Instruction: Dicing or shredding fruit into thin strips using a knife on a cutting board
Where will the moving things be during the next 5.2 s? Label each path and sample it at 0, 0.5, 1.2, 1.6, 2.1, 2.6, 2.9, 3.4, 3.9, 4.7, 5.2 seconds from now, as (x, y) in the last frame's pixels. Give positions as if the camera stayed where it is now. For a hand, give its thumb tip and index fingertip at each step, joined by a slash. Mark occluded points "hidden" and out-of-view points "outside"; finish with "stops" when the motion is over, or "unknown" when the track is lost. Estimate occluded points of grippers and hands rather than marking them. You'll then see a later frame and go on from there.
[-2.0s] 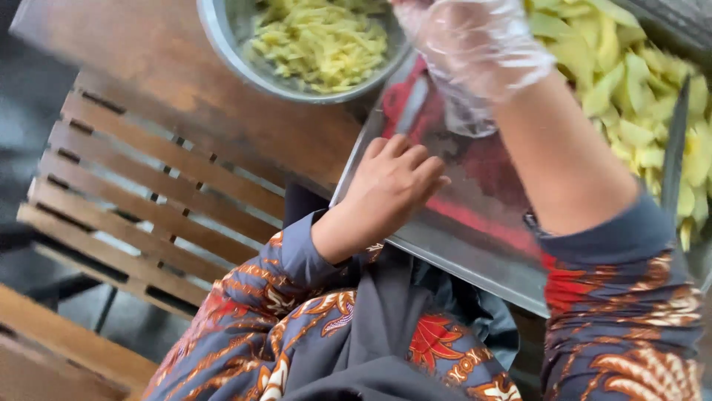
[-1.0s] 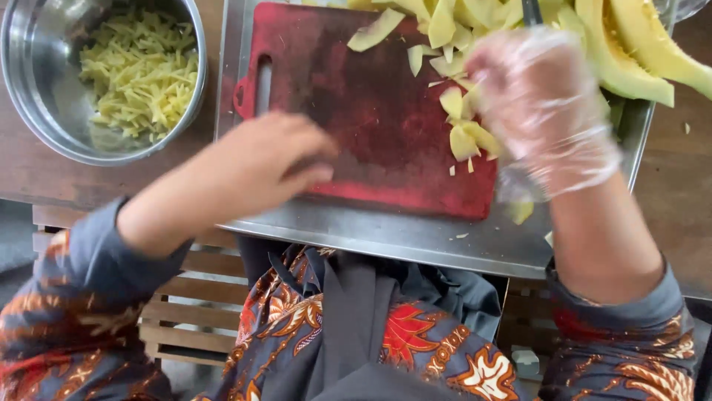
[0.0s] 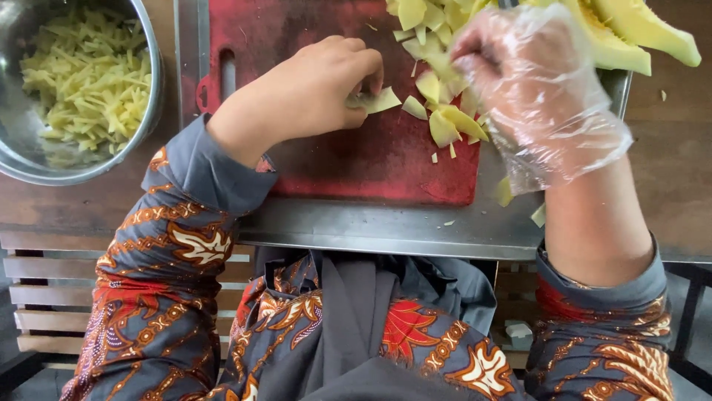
wooden-handled knife: (508, 4) (508, 4) (508, 4) (508, 4) (508, 4) (508, 4) (508, 4) (508, 4) (508, 4) (372, 148) (367, 157)
small bunch of pale green papaya pieces: (375, 102) (376, 97) (381, 101) (381, 100) (376, 103) (396, 107) (395, 104) (382, 102) (395, 100) (365, 87) (372, 86)
left hand: (356, 110)/(367, 91) (371, 123)/(376, 80) (375, 111)/(372, 86) (378, 111)/(376, 75) (380, 109)/(370, 73) (357, 105)/(368, 105) (385, 97)/(367, 100) (372, 108)/(357, 104) (358, 101)/(367, 98) (345, 103)/(336, 98) (358, 99)/(344, 93)
right hand: (466, 51)/(456, 56) (422, 94)/(419, 86) (444, 82)/(431, 66) (420, 72)/(423, 68) (389, 96)/(378, 97) (409, 103)/(418, 78) (410, 103)/(409, 95) (394, 87)/(373, 81) (502, 105)/(540, 71) (446, 192)/(466, 159) (447, 199)/(464, 179)

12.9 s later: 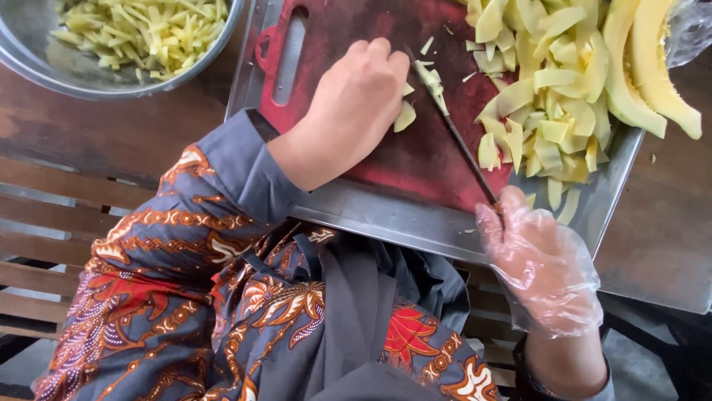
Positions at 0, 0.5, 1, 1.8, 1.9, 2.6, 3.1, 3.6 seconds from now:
wooden-handled knife: (467, 154) (458, 153) (452, 153) (451, 141) (449, 149) (457, 153) (459, 157) (453, 149)
small bunch of pale green papaya pieces: (405, 89) (402, 79) (398, 81) (397, 76) (400, 77) (403, 73) stops
left hand: (379, 92)/(384, 89) (366, 82)/(376, 86) (369, 76)/(370, 85) (372, 75)/(375, 86) (360, 72)/(369, 90) (372, 76)/(378, 80) (350, 73)/(372, 87) (347, 77)/(370, 90)
right hand: (498, 210)/(513, 218) (489, 175)/(483, 171) (506, 201)/(515, 192) (491, 164)/(482, 163) (498, 190)/(504, 183) (485, 175)/(487, 180) (488, 185)/(505, 184) (473, 167)/(461, 180)

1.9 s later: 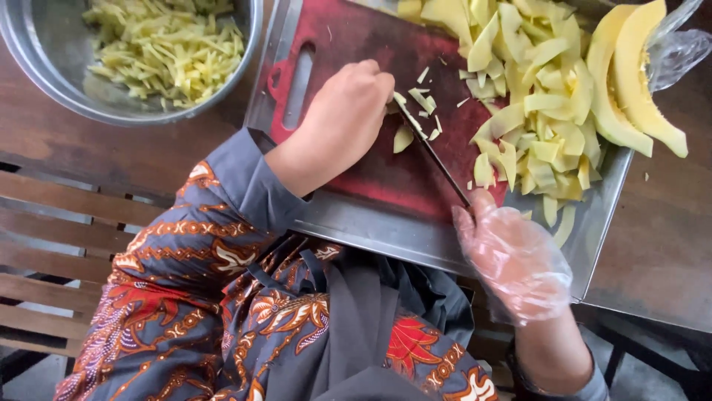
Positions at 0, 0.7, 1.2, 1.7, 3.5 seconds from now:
wooden-handled knife: (443, 168) (450, 172) (452, 176) (446, 168) (459, 182)
small bunch of pale green papaya pieces: (397, 102) (400, 99) (402, 99) (403, 101) (412, 118)
left hand: (360, 99)/(369, 114) (371, 102)/(377, 105) (351, 99)/(371, 111) (349, 102)/(369, 114) (383, 121)/(389, 130)
right hand: (490, 206)/(494, 199) (478, 192)/(477, 196) (481, 201)/(494, 201) (466, 184)/(453, 197) (476, 227)/(496, 235)

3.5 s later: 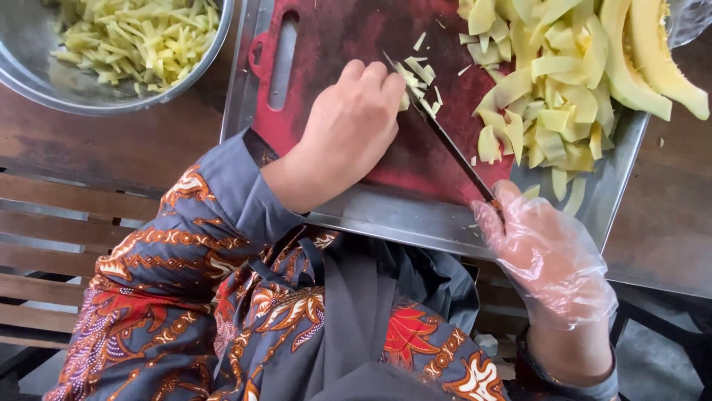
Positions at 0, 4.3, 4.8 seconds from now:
wooden-handled knife: (461, 159) (430, 144) (437, 155)
small bunch of pale green papaya pieces: (408, 91) (396, 83) (400, 82)
left hand: (376, 97)/(384, 106) (341, 104)/(367, 104) (343, 99)/(369, 96)
right hand: (479, 206)/(501, 214) (458, 192)/(461, 186) (457, 176)/(445, 199)

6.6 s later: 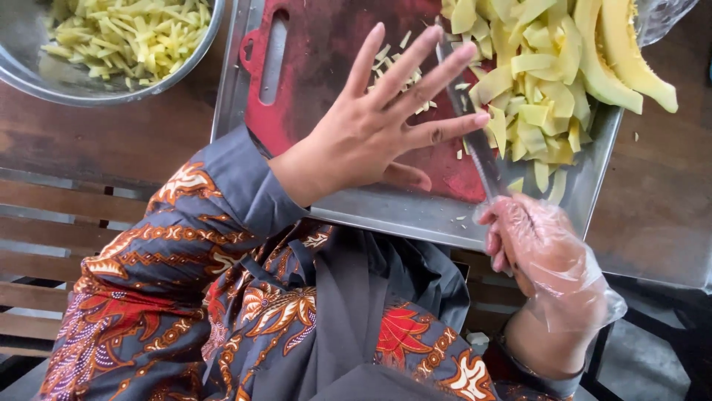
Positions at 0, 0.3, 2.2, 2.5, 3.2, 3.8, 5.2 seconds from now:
wooden-handled knife: (483, 159) (480, 162) (551, 108) stops
small bunch of pale green papaya pieces: (403, 80) (403, 80) (403, 80) (403, 80) (388, 74) (384, 75) (397, 72)
left hand: (422, 195)/(492, 111) (426, 160)/(433, 49) (406, 94)/(408, 76) (349, 57)/(363, 15) (365, 70)/(364, 81) (339, 64)/(350, 76) (340, 113)/(341, 117)
right hand: (497, 200)/(482, 226) (501, 207)/(482, 230) (479, 253)/(476, 273) (509, 271)/(506, 272) (370, 104)/(397, 19) (363, 79)/(386, 15) (385, 40)/(420, 70)

